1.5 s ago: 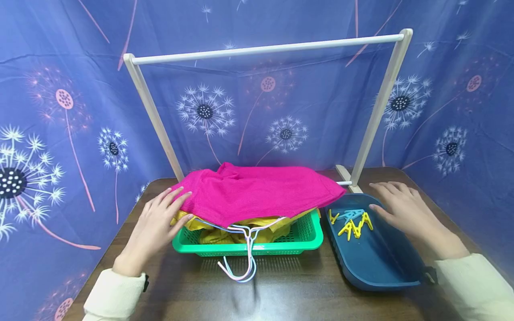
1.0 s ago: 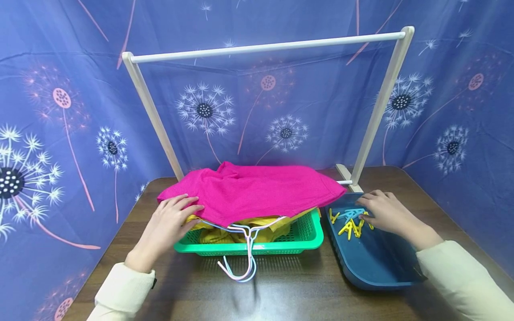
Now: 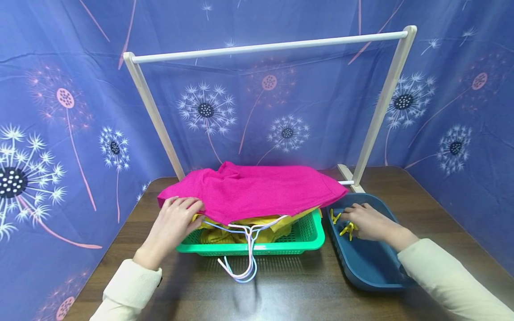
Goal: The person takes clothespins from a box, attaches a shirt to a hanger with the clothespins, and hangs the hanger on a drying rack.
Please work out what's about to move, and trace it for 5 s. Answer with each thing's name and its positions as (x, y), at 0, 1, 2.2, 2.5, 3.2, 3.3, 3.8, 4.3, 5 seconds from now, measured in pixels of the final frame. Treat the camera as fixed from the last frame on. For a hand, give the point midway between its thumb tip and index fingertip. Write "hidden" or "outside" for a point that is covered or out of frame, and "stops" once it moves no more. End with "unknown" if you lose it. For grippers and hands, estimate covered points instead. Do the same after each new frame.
magenta T-shirt on pink hanger: (251, 192) (253, 186) (257, 178) stops
yellow clothespin: (348, 230) (345, 231) (358, 211) (359, 198) (354, 166) (350, 165) (328, 162) (317, 162) (313, 163)
left hand: (205, 216) (204, 204) (204, 183) (204, 180) (204, 177) stops
right hand: (352, 232) (352, 239) (361, 214) (367, 201) (361, 169) (358, 167) (337, 162) (327, 160) (325, 159)

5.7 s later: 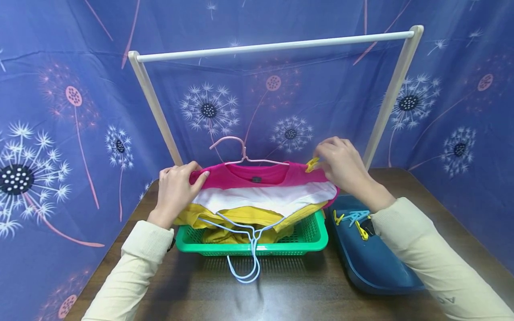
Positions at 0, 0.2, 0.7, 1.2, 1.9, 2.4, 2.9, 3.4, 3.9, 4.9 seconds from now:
left hand: (207, 174) (208, 174) (199, 174) (194, 174) stops
right hand: (324, 161) (323, 160) (321, 160) (344, 164) (360, 198) (357, 215) (354, 221) (354, 224) (354, 225) (355, 218)

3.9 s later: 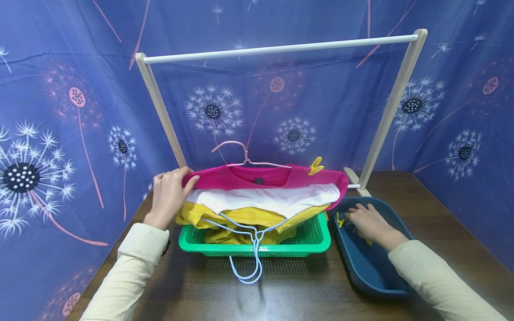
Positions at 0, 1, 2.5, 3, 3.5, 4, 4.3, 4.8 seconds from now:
light blue clothespin: hidden (357, 217) (353, 161) (334, 149) (305, 156) (280, 177) (262, 183) (235, 191)
right hand: (357, 228) (359, 221) (353, 160) (335, 146) (307, 157) (283, 176) (265, 182) (239, 188)

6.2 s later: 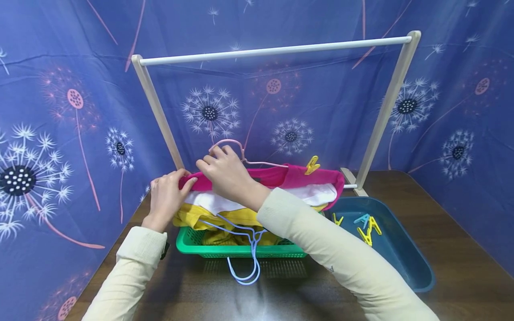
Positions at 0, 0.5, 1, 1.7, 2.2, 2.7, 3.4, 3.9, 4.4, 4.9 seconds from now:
magenta T-shirt on pink hanger: (259, 177) (260, 179) (262, 178) (259, 179) (258, 180) (258, 179) (258, 177) (258, 173) (261, 163) (266, 149)
yellow clothespin: (312, 165) (312, 165) (312, 165) (312, 165) (312, 165) (312, 165) (312, 165) (313, 157) (320, 137) (330, 116)
light blue clothespin: hidden hidden (206, 167) (209, 169) (209, 169) (209, 169) (209, 169) (210, 155) (211, 136) (217, 108)
left hand: (195, 178) (195, 179) (195, 179) (195, 179) (195, 179) (195, 178) (195, 177) (195, 168) (196, 151) (198, 126)
right hand: (210, 169) (210, 171) (213, 170) (246, 183) (287, 162) (318, 160) (328, 172) (329, 164) (338, 142) (350, 123)

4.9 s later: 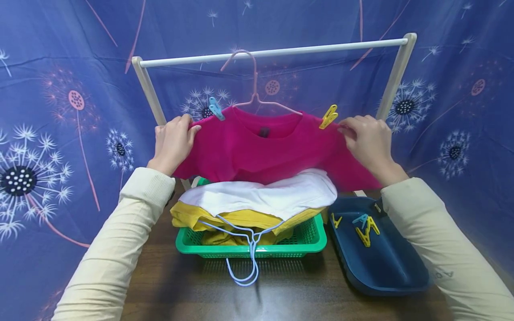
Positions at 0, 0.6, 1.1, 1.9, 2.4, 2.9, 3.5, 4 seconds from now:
magenta T-shirt on pink hanger: (265, 150) (276, 140) (283, 141) (286, 142) (291, 145) stops
yellow clothespin: (328, 117) (351, 108) (358, 111) (358, 112) (362, 111) (359, 105) (354, 113) (356, 121)
light blue clothespin: (216, 109) (235, 85) (247, 83) (251, 86) (256, 94) (254, 96) (258, 92) (263, 91)
left hand: (197, 127) (213, 101) (222, 98) (229, 101) (229, 118) (222, 125) (225, 124) (226, 137)
right hand: (348, 124) (370, 117) (378, 121) (379, 122) (384, 119) (383, 111) (375, 121) (368, 131)

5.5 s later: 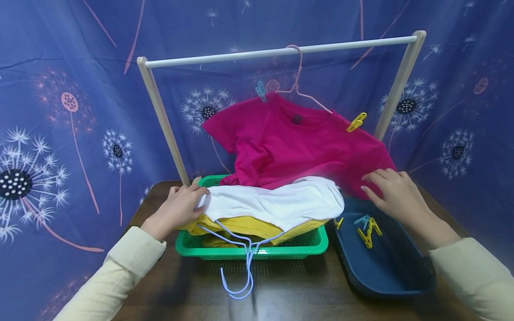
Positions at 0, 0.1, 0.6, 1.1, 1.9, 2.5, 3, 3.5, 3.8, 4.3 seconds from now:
white shirt on blue hanger: (271, 202) (271, 202) (271, 202) (271, 202) (273, 195) stops
light blue clothespin: (362, 222) (362, 222) (362, 222) (362, 222) (362, 222) hidden hidden (355, 220) (354, 219) (353, 216)
left hand: (210, 203) (211, 204) (211, 208) (212, 210) (210, 202) (206, 198) (205, 194) (206, 193) stops
right hand: (370, 186) (369, 192) (366, 210) (365, 223) (366, 232) (365, 236) (364, 236) (366, 234) (366, 235) (362, 224)

